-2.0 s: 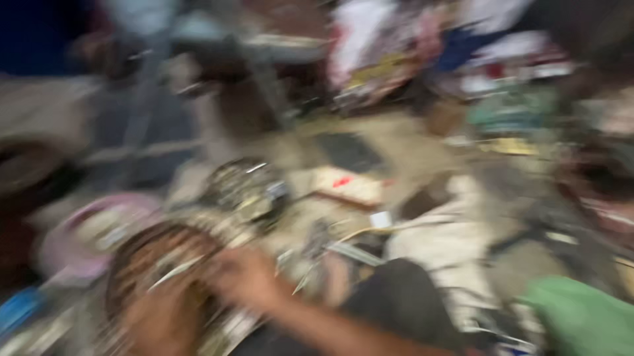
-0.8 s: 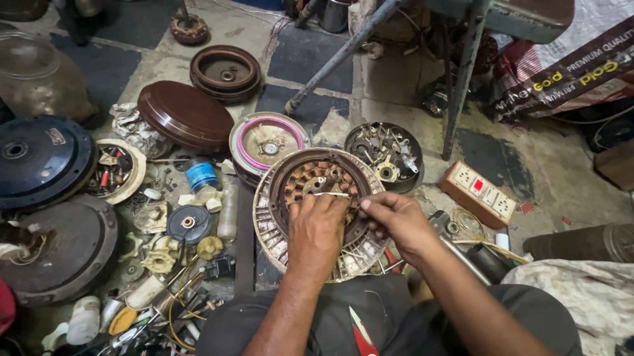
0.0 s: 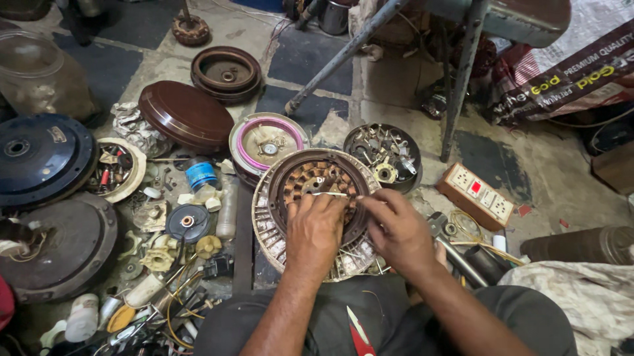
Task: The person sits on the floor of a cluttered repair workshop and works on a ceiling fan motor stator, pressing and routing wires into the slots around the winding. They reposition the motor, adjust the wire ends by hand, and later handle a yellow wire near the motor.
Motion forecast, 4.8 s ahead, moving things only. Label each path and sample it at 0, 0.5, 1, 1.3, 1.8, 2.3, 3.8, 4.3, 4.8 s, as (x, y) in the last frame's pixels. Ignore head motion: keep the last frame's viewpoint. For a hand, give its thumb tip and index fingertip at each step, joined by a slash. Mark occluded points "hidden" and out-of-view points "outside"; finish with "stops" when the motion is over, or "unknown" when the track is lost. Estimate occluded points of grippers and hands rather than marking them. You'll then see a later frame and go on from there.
right hand: (371, 217)/(366, 197) (355, 211)/(356, 201) (363, 200)/(362, 201) (364, 197)/(361, 200) (366, 196)/(362, 194) (361, 213)/(362, 199) (367, 217)/(367, 206) (370, 219)/(372, 206) (375, 212)/(373, 204)

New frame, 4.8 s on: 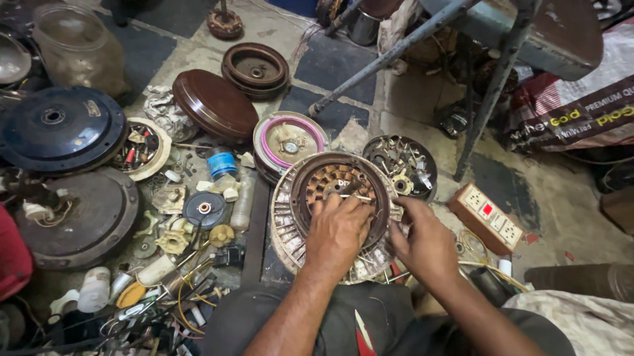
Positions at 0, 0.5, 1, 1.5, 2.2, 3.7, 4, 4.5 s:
right hand: (391, 221)/(389, 213) (385, 215)/(382, 217) (378, 213)/(378, 218) (378, 219)/(380, 217) (385, 220)/(384, 217) (379, 217)/(383, 215) (382, 226)/(387, 218) (384, 225)/(390, 213)

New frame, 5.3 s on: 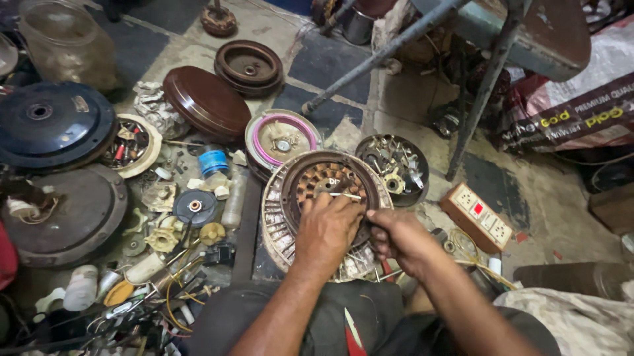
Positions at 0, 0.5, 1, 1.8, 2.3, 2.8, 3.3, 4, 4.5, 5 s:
left hand: (359, 220)/(362, 207) (358, 221)/(363, 207) (342, 214)/(356, 200) (340, 216)/(348, 204) (340, 214)/(348, 202) (334, 216)/(328, 199) (330, 209)/(332, 198) (334, 210)/(335, 197) (337, 209)/(337, 198) (331, 214)/(330, 200)
right hand: (368, 213)/(369, 221) (371, 223)/(372, 212) (372, 212)/(369, 205) (360, 213)/(363, 207) (365, 214)/(367, 200) (365, 212)/(367, 201) (348, 215)/(352, 200) (351, 214)/(352, 206) (353, 215)/(354, 206) (362, 218)/(359, 204)

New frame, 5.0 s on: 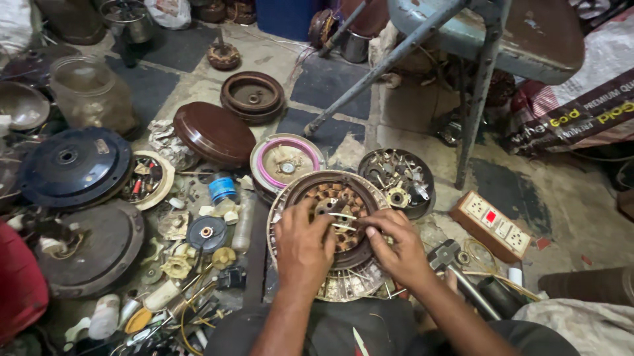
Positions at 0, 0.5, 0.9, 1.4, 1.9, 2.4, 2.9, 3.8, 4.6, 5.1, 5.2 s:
left hand: (333, 233)/(330, 220) (329, 238)/(328, 220) (332, 242)/(343, 225) (336, 236)/(344, 225) (335, 236)/(340, 222) (328, 234)/(335, 222) (330, 234)/(335, 224) (327, 238)/(337, 217) (322, 230)/(320, 222) stops
right hand: (364, 235)/(360, 222) (355, 236)/(352, 225) (356, 234)/(354, 224) (352, 235)/(353, 226) (350, 235)/(353, 225) (352, 233)/(352, 226) (349, 233)/(352, 224) (353, 232)/(352, 222) (345, 232)/(344, 224) stops

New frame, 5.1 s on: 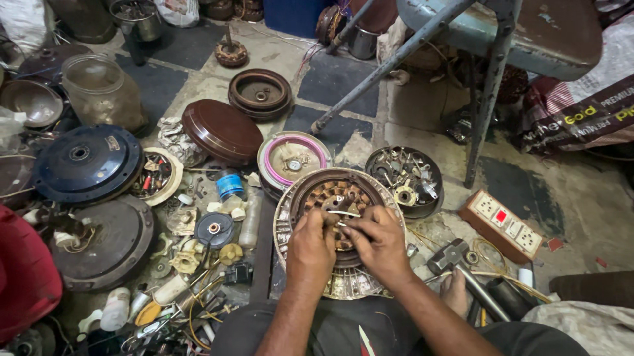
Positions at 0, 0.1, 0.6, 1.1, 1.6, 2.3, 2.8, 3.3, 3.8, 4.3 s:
left hand: (331, 227)/(327, 221) (330, 226)/(326, 221) (345, 243)/(351, 223) (345, 236)/(348, 219) (347, 235)/(353, 220) (341, 238)/(351, 216) (342, 228)/(342, 217) (297, 219)/(299, 207) (315, 246)/(337, 235) (347, 265)/(346, 248)
right hand: (347, 231)/(347, 221) (349, 231)/(348, 222) (408, 234)/(404, 220) (364, 233)/(364, 222) (363, 229)/(364, 222) (372, 231)/(369, 220) (366, 244)/(357, 225) (370, 244)/(371, 232) (379, 268)/(382, 259) (385, 281)/(389, 278)

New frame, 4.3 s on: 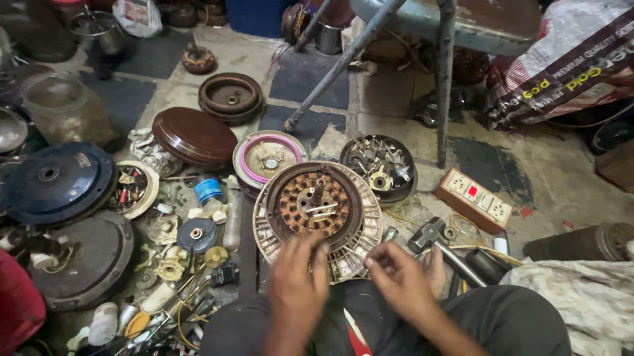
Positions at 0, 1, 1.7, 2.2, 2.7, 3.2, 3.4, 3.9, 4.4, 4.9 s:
short white wire sleeve: hidden (353, 269) (394, 259) (390, 261) (359, 205) (350, 222) (392, 229) (371, 237) (380, 243) (379, 242)
left hand: (325, 251)/(322, 236) (361, 276)/(356, 281) (274, 245)/(286, 230) (311, 237)/(319, 228) (329, 232)/(334, 217) (336, 235)/(340, 225) (335, 235)/(339, 228) (338, 234)/(343, 224) stops
right hand: (366, 263)/(369, 260) (370, 282)/(366, 275) (408, 272)/(409, 276) (404, 263)/(402, 256) (364, 237)/(365, 215) (359, 233)/(362, 226) (386, 230)/(384, 227) (381, 247)/(375, 235) (368, 242)/(365, 239) (368, 239)/(364, 238)

